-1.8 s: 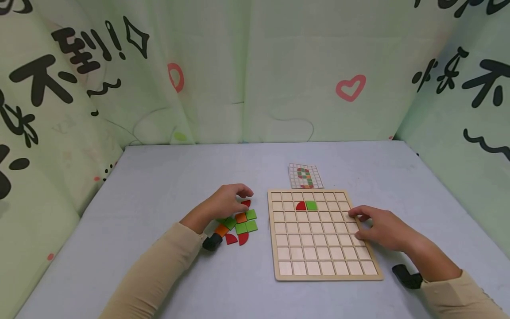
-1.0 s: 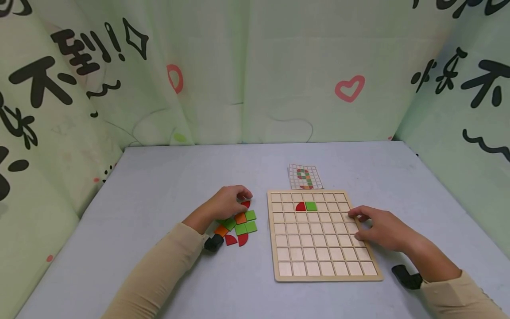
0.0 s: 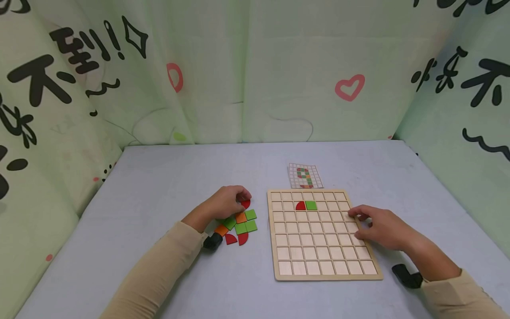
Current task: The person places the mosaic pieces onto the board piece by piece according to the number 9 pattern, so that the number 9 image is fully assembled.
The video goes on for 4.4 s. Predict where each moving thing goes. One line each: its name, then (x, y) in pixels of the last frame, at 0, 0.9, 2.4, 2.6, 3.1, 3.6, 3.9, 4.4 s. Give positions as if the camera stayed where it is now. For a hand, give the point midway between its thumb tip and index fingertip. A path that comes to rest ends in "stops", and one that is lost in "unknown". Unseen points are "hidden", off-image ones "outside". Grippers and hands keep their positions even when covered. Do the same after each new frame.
red quarter-circle mosaic piece: (245, 204) (245, 202) (252, 198) (257, 197) (267, 197) (275, 200) (279, 201) (288, 201)
left hand: (255, 203) (254, 202) (263, 198) (267, 197) (278, 197) (283, 198) (287, 198) (295, 197)

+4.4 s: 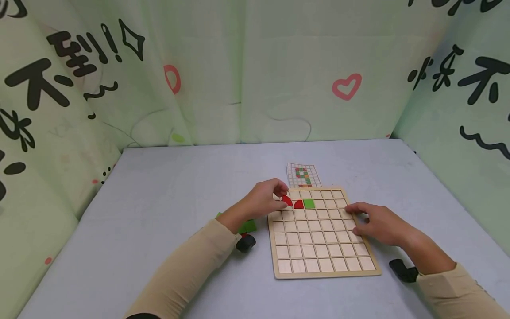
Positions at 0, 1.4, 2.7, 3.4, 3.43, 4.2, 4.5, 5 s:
red quarter-circle mosaic piece: (287, 201) (309, 197) (319, 198) (321, 199) (321, 199) (321, 202) stops
left hand: (293, 197) (314, 195) (325, 197) (327, 197) stops

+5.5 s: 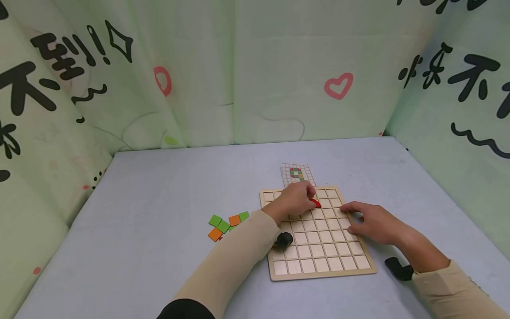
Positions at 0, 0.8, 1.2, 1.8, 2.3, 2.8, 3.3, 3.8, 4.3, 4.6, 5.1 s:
left hand: (319, 199) (319, 200) (320, 201) (319, 197) (311, 193) (301, 191) (289, 190) (276, 191) (265, 197) (260, 201) (259, 205)

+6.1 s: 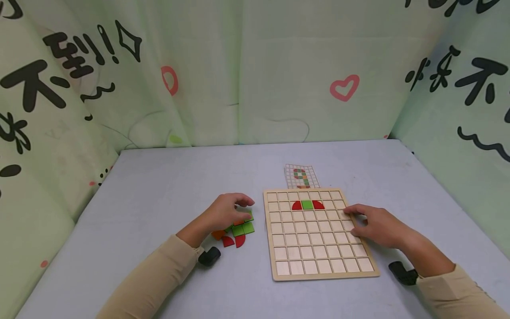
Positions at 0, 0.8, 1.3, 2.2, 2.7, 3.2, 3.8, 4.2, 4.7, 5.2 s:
green square mosaic piece: (249, 216) (248, 216) (248, 216) (249, 215) (248, 214) (250, 214) (254, 211) (263, 211) (276, 210) (292, 211)
left hand: (260, 210) (259, 213) (259, 214) (258, 212) (258, 213) (258, 213) (263, 210) (271, 209) (284, 209) (299, 210)

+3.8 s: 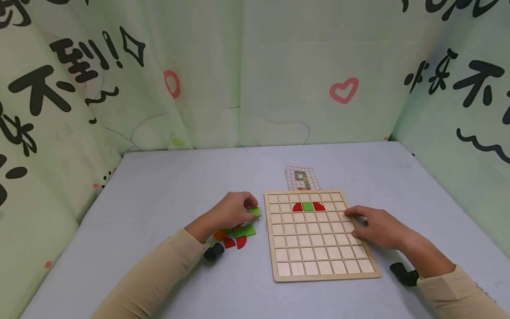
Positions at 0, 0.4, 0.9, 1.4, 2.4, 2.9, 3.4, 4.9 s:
green square mosaic piece: (255, 212) (264, 212) (277, 211) (293, 212) (311, 213) (316, 213) (319, 215) (324, 217)
left hand: (264, 211) (272, 211) (285, 210) (300, 211) (317, 210) (323, 211) (327, 213) (331, 212)

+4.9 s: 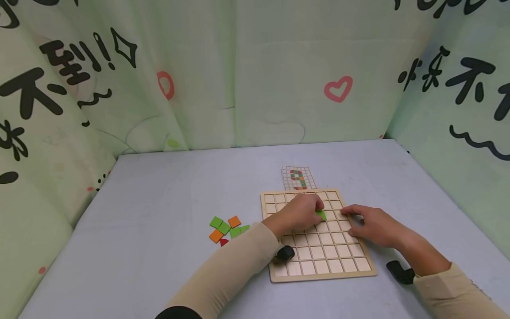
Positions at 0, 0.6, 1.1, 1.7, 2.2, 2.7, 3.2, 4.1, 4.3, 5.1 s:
left hand: (327, 211) (327, 211) (326, 210) (326, 210) (326, 211) (319, 210) (314, 210) (295, 206) (289, 205) (274, 208)

